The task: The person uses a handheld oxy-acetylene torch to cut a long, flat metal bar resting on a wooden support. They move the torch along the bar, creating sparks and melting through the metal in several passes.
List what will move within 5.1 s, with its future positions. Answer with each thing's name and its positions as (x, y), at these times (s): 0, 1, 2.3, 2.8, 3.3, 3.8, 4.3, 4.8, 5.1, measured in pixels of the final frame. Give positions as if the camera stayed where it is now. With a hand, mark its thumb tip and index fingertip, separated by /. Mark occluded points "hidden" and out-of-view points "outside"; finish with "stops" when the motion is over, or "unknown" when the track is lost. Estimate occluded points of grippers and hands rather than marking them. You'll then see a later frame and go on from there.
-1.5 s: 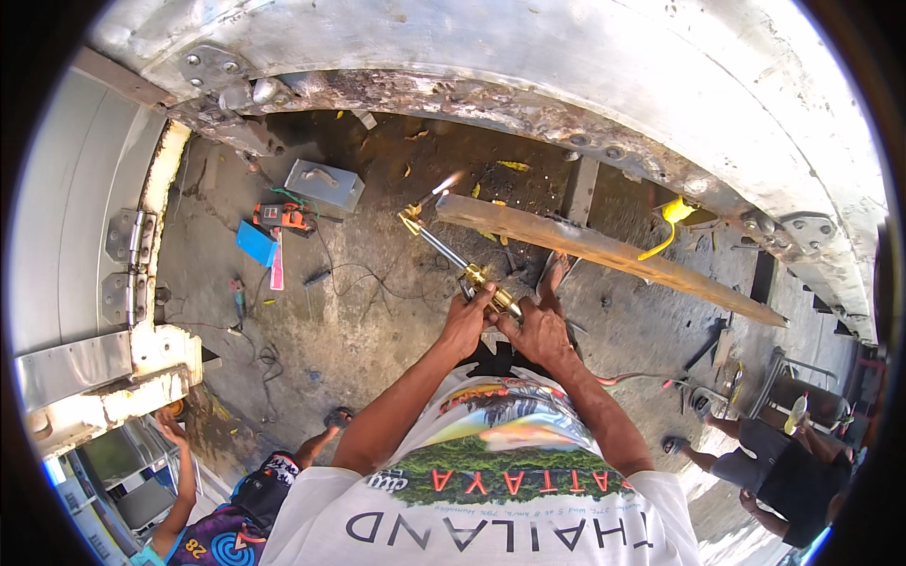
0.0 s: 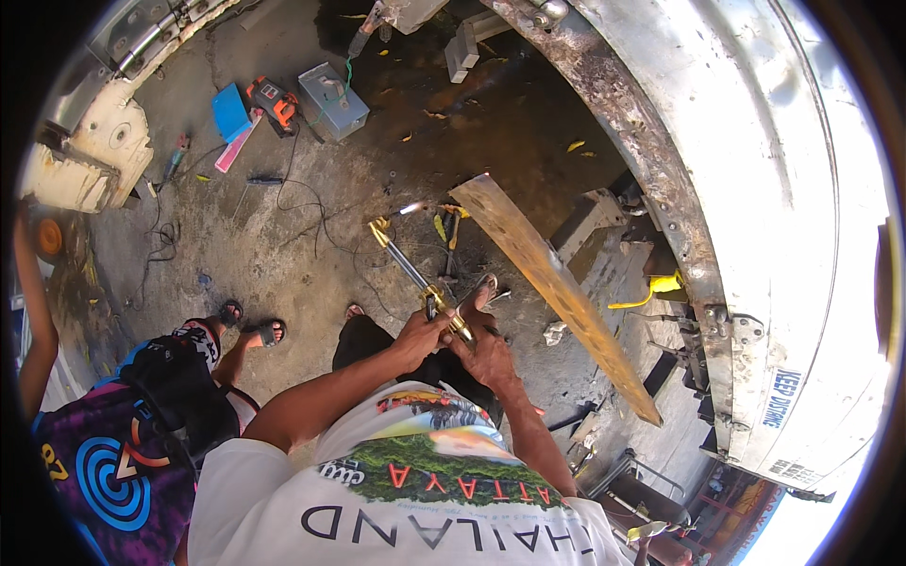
brass and steel cutting torch: (420, 280) (452, 266) (479, 251) stops
left hand: (454, 309)/(451, 322) (485, 289)/(482, 294) (505, 268)/(504, 282) stops
right hand: (452, 338)/(472, 318) (483, 322)/(503, 318) (504, 299)/(528, 300) stops

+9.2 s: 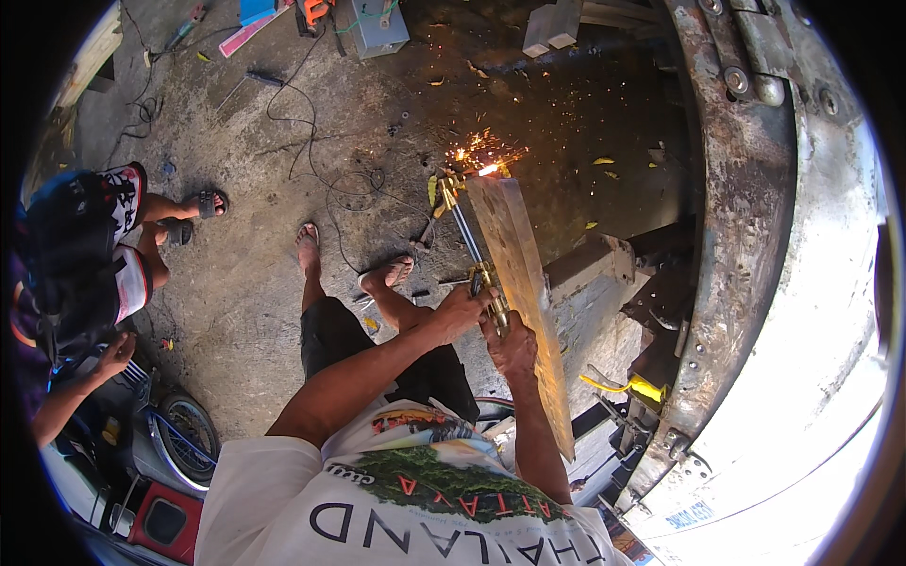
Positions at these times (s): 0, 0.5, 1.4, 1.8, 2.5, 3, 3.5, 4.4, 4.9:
right hand: (482, 320)/(504, 326) (482, 318)/(504, 325) (476, 321)/(498, 326) (475, 320)/(499, 326) (467, 318)/(487, 325) (465, 316)/(486, 324) stops

